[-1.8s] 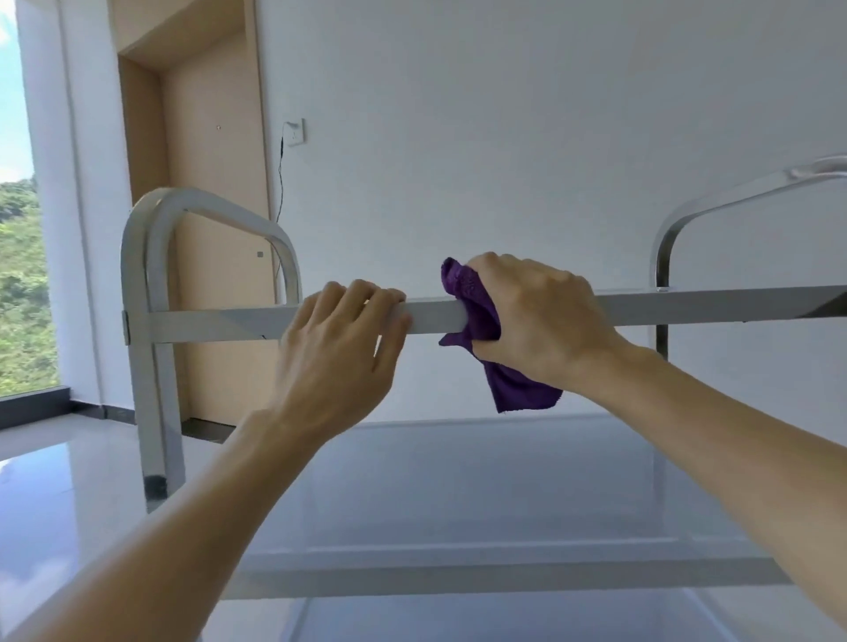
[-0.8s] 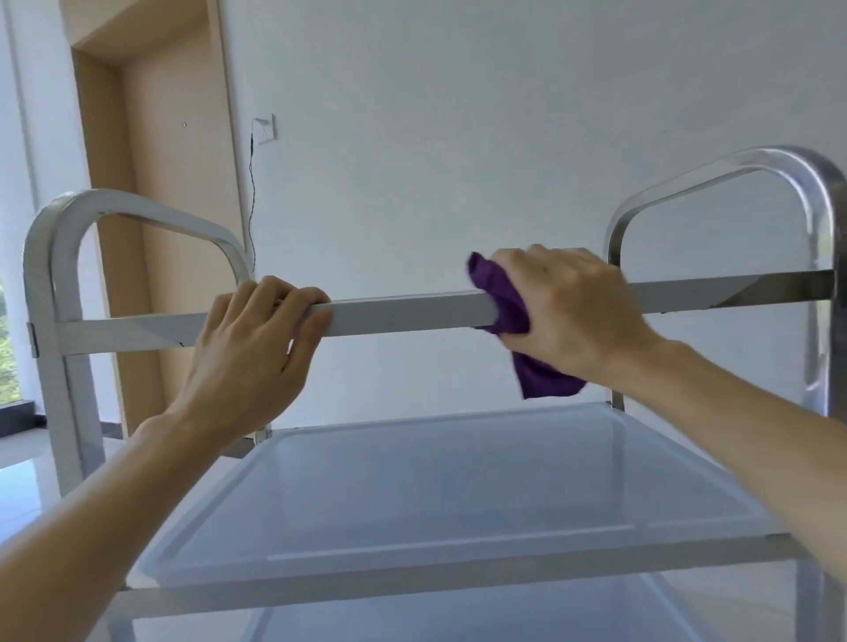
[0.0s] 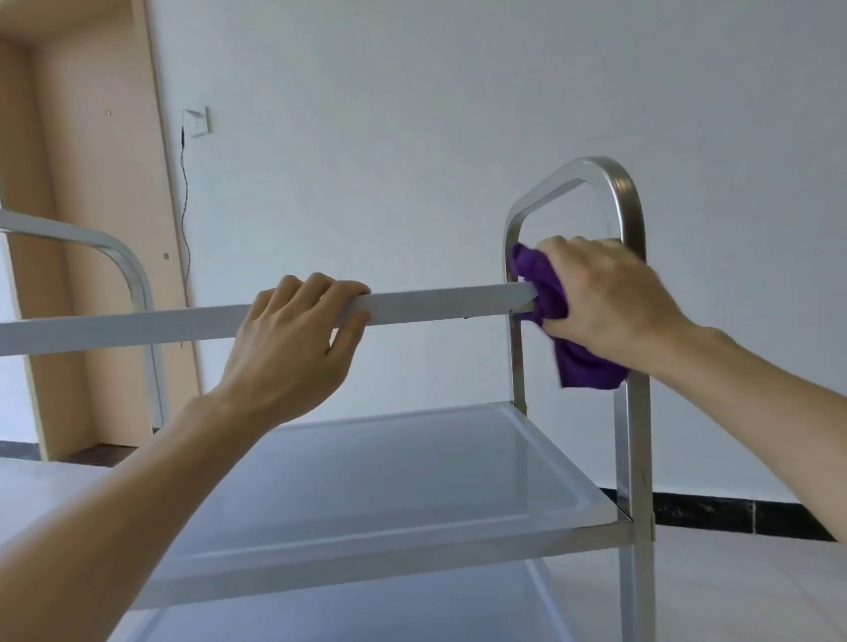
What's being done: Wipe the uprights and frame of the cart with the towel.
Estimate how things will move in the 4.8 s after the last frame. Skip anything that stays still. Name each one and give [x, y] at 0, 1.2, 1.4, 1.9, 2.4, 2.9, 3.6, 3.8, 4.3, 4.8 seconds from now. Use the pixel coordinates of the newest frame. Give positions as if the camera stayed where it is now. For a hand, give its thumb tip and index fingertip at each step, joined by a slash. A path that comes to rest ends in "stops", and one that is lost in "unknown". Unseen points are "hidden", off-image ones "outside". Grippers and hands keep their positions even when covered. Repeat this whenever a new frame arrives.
purple towel: [556, 312] [641, 586] [621, 587] [442, 565] [520, 553] [552, 549] [327, 602] [474, 571] [339, 602] [434, 584]
left hand: [359, 308]/[366, 294] [371, 548]/[374, 518] [364, 553]/[376, 535] [354, 556]/[365, 541] [379, 547]/[389, 538] [260, 576]/[282, 544] [224, 566]/[258, 547] [230, 566]/[265, 546] [249, 567]/[279, 554] [19, 569]/[4, 482]
right hand: [537, 319]/[546, 261] [588, 575]/[555, 513] [570, 590]/[547, 503] [447, 577]/[436, 510] [510, 562]/[506, 499] [542, 554]/[536, 498] [337, 605]/[322, 544] [462, 579]/[455, 513] [339, 608]/[333, 547] [417, 571]/[414, 522]

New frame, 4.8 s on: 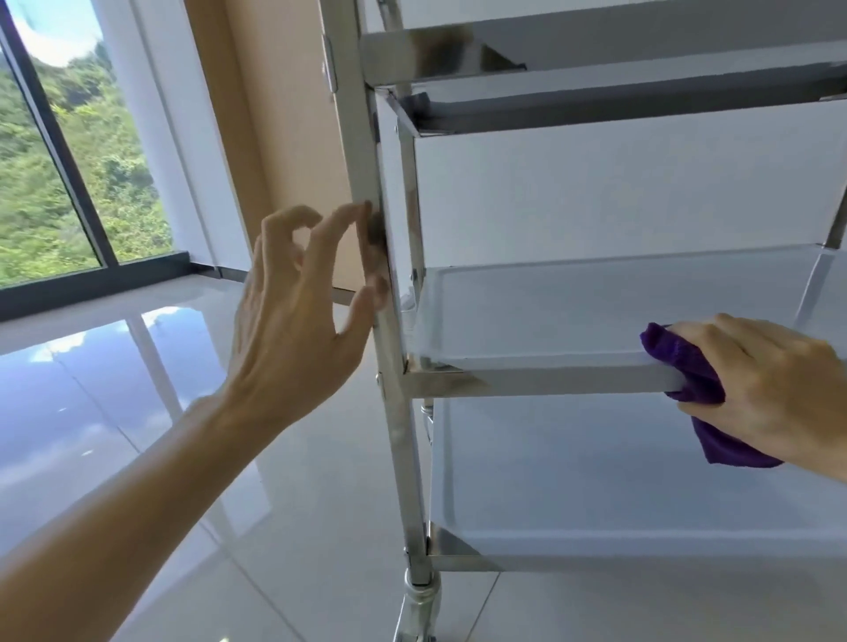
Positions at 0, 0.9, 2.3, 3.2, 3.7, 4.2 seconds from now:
purple towel: [701, 387] [571, 386] [525, 542] [441, 519] [445, 522] [624, 524]
left hand: [372, 283]/[354, 210] [424, 286]/[359, 181] [424, 470]/[388, 413] [400, 467]/[381, 449] [398, 464]/[380, 445] [404, 468]/[376, 456]
right hand: [678, 373]/[680, 328] [561, 377]/[567, 331] [482, 530]/[479, 466] [469, 560]/[436, 504] [467, 545]/[441, 502] [649, 559]/[624, 491]

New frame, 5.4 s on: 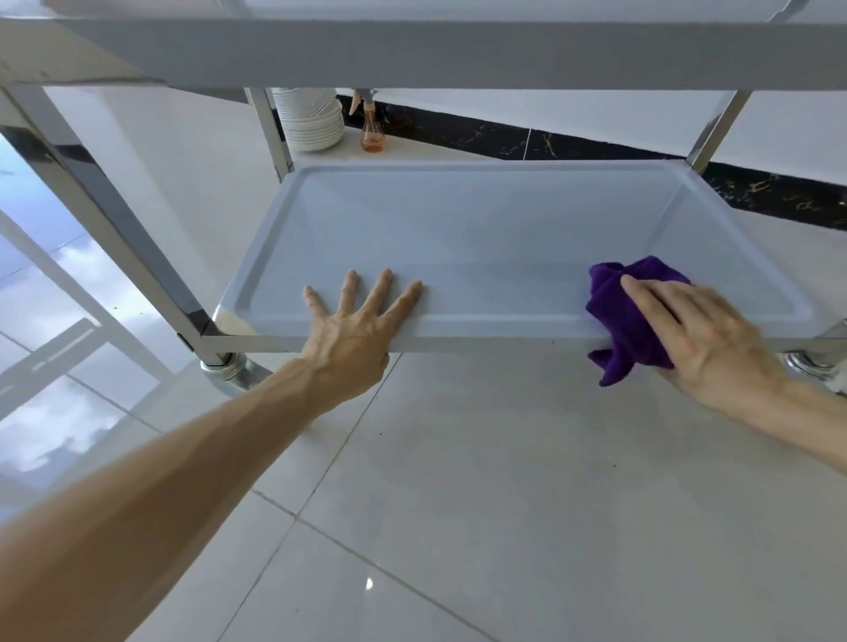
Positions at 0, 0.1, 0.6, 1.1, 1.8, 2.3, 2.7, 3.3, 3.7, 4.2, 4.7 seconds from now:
purple towel: [629, 315] [604, 313] [545, 313] [609, 319] [627, 321] [564, 320] [661, 316] outside outside [815, 51] outside
three-tier steel cart: [490, 53] [490, 53] [490, 53] [490, 53] [490, 53] [490, 53] [490, 53] [490, 53] [490, 53] [551, 6] outside
left hand: [380, 343]/[414, 275] [379, 341]/[411, 274] [362, 344]/[386, 275] [455, 357]/[455, 271] [427, 338]/[450, 263] [426, 337]/[452, 264] [392, 339]/[424, 275] [480, 225]/[511, 199] outside outside/[416, 15] outside
right hand: [661, 359]/[646, 278] [632, 355]/[617, 275] [586, 332]/[541, 286] [648, 355]/[611, 299] [671, 365]/[631, 288] [607, 340]/[561, 283] [683, 361]/[658, 279] [836, 202]/outside unknown

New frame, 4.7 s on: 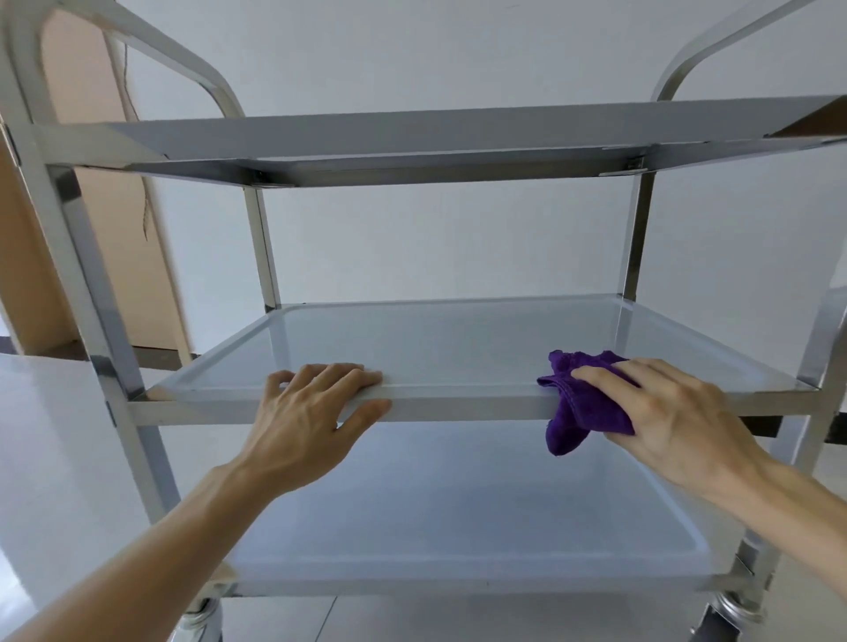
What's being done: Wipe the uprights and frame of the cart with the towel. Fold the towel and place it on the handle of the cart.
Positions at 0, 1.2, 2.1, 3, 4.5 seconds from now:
purple towel: [585, 397] [651, 238] [595, 124] [583, 143] [369, 10]
three-tier steel cart: [463, 351] [552, 221] [524, 147] [521, 162] [499, 97]
left hand: [379, 397]/[381, 381] [477, 268]/[478, 265] [459, 118]/[445, 171] [460, 150]/[460, 160] [366, 23]/[388, 31]
right hand: [613, 428]/[592, 373] [631, 252]/[632, 214] [595, 158]/[576, 104] [578, 165]/[561, 139] outside/[366, 2]

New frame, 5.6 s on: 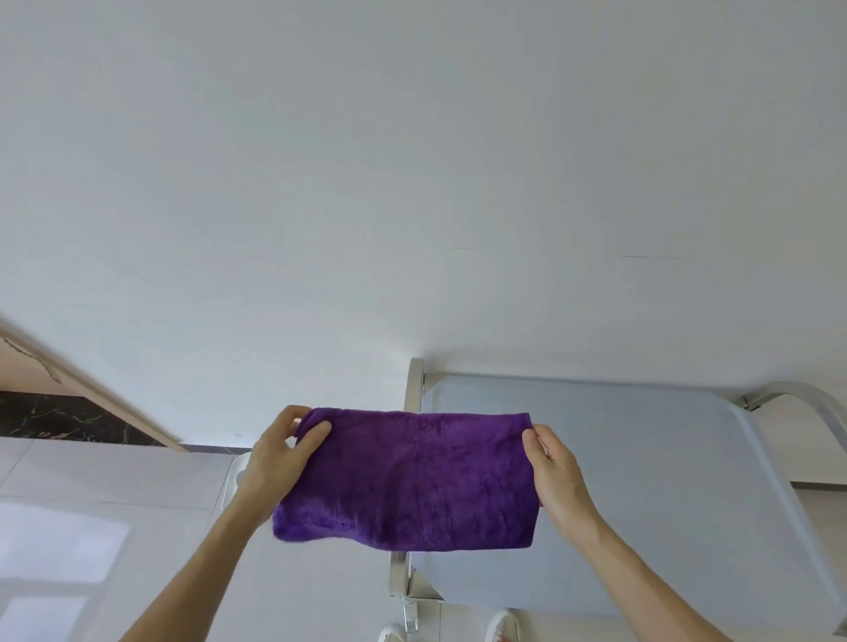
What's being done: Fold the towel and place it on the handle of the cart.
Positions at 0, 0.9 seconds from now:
purple towel: [410, 479] [408, 436]
left hand: [327, 420]/[324, 418] [394, 425]/[422, 435]
right hand: [527, 430]/[511, 446] [428, 434]/[406, 447]

